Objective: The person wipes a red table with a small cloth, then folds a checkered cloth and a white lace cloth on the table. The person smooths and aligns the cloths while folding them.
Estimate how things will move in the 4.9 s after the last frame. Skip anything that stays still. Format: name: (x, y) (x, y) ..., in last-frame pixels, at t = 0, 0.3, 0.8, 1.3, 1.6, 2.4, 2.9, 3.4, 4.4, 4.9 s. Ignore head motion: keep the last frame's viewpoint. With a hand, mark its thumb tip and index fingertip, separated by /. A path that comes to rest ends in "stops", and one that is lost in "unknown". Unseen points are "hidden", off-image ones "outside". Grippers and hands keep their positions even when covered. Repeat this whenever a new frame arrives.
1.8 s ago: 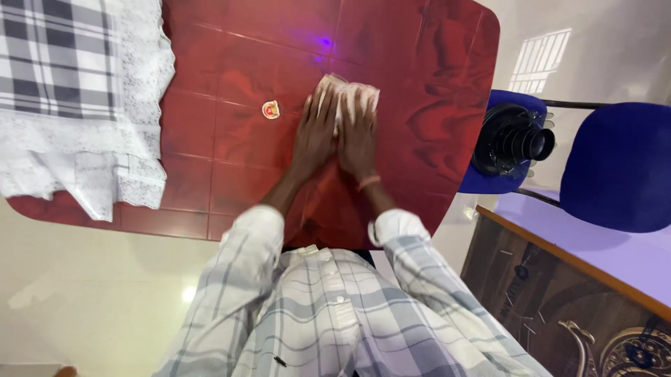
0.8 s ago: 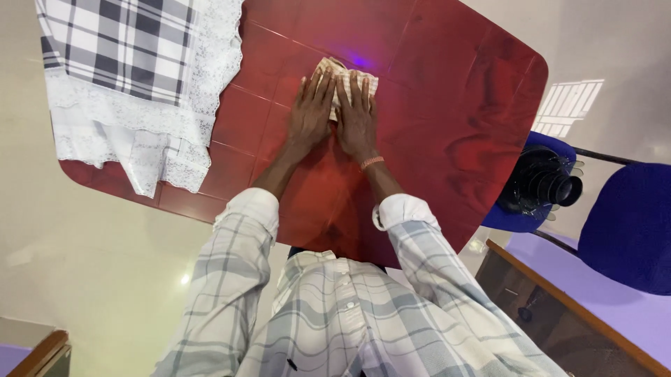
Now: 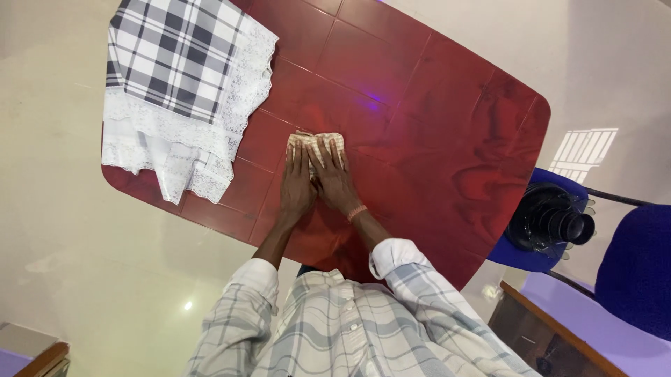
small pink checked wiping cloth: (316, 153) (324, 174) (353, 223) (408, 264) (412, 269) (444, 277) (444, 277) (472, 267) (523, 183) (524, 129)
left hand: (309, 179)/(303, 147) (321, 203)/(312, 172) (351, 246)/(343, 220) (401, 279)/(400, 256) (401, 292)/(406, 266) (424, 296)/(441, 275) (424, 291)/(441, 271) (453, 280)/(476, 261) (500, 202)/(524, 173) (494, 144)/(517, 116)
right hand: (312, 180)/(311, 146) (324, 202)/(319, 171) (357, 249)/(350, 223) (407, 288)/(410, 265) (406, 289)/(413, 267) (435, 294)/(445, 275) (436, 292)/(449, 273) (458, 279)/(473, 261) (513, 199)/(529, 175) (520, 150)/(538, 120)

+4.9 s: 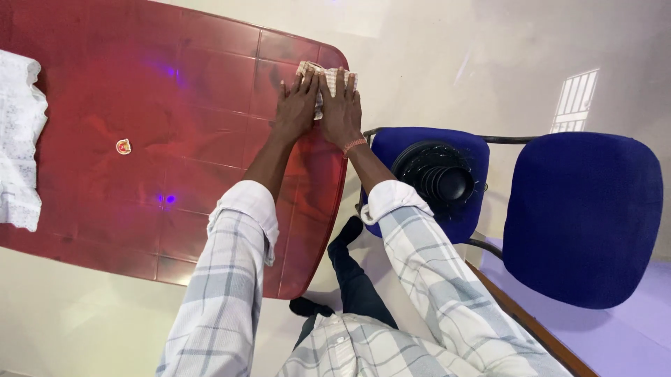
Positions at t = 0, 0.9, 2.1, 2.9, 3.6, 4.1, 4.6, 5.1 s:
small pink checked wiping cloth: (325, 86) (295, 75) (263, 282) (199, 346) outside outside outside outside
left hand: (310, 110)/(316, 73) (286, 97)/(284, 62) (254, 299)/(258, 274) (205, 362)/(193, 338) outside outside outside outside
right hand: (327, 110)/(323, 71) (301, 104)/(293, 67) (263, 303)/(265, 277) (225, 352)/(200, 341) outside outside outside outside

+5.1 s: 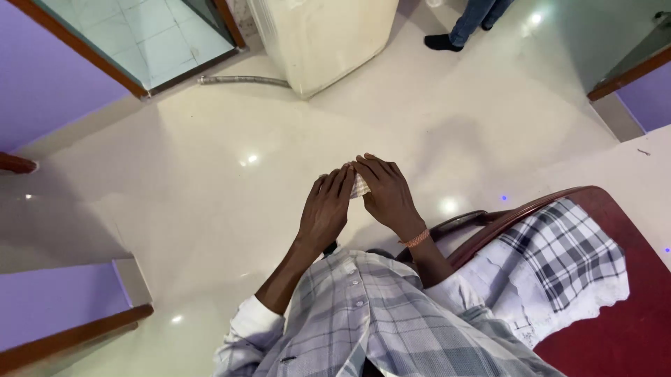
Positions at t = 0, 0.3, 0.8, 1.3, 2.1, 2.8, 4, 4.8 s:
small pink checked wiping cloth: (358, 183) (362, 97) outside outside outside hidden hidden hidden
left hand: (337, 193)/(349, 162) (349, 108)/(360, 79) outside outside outside (417, 136)/(460, 133) (569, 299)/(623, 307) (525, 298)/(549, 277)
right hand: (370, 188)/(354, 162) (369, 111)/(364, 78) outside outside outside (414, 140)/(466, 135) (567, 309)/(628, 314) (536, 307)/(569, 292)

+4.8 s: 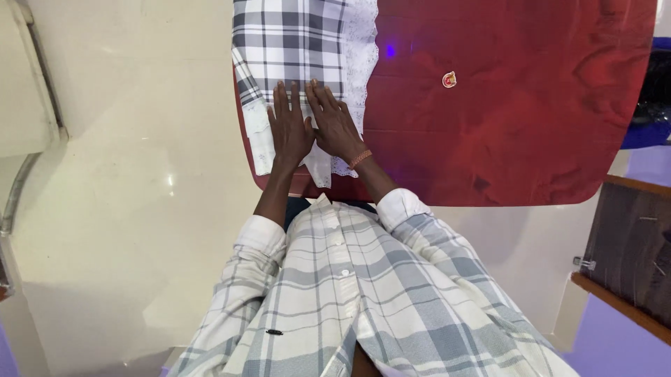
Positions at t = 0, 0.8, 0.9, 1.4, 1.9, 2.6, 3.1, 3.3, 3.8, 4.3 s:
checkered tablecloth with white lace border: (304, 68) (312, 80) (311, 79) (308, 83) (314, 88) (339, 153) (337, 294) (349, 325) (434, 369) outside
left hand: (308, 120)/(293, 87) (300, 25)/outside (303, 15)/outside (291, 20)/outside (292, 42)/(292, 10) (298, 188)/(310, 168) (305, 303)/(314, 309) (344, 348)/(351, 350) outside outside
right hand: (311, 124)/(308, 85) (316, 16)/outside (320, 13)/outside outside (353, 21)/(356, 5) (365, 218)/(367, 198) (336, 369)/(333, 352) outside outside outside

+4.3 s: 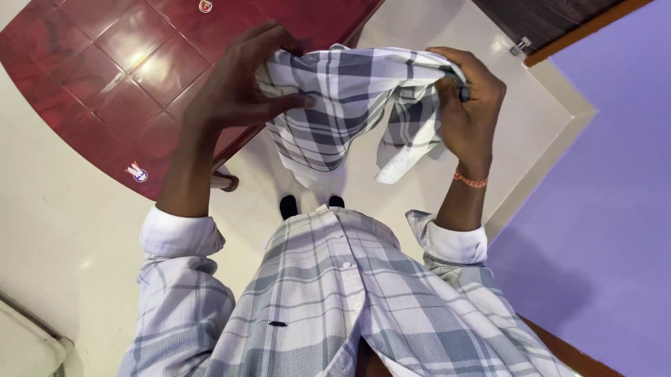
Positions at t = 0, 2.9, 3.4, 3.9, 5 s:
checkered tablecloth with white lace border: (346, 99) (383, 90) (382, 87) (387, 92) (382, 86)
right hand: (440, 78)/(433, 53) (425, 56)/(448, 22) (425, 45)/(442, 19) (437, 54)/(447, 29) (471, 92)/(474, 68)

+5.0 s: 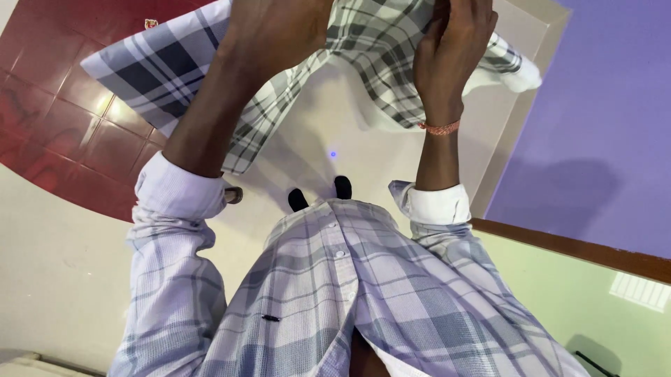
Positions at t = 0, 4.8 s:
checkered tablecloth with white lace border: (351, 42) (406, 81)
right hand: (442, 19)/outside (490, 24)/(501, 54)

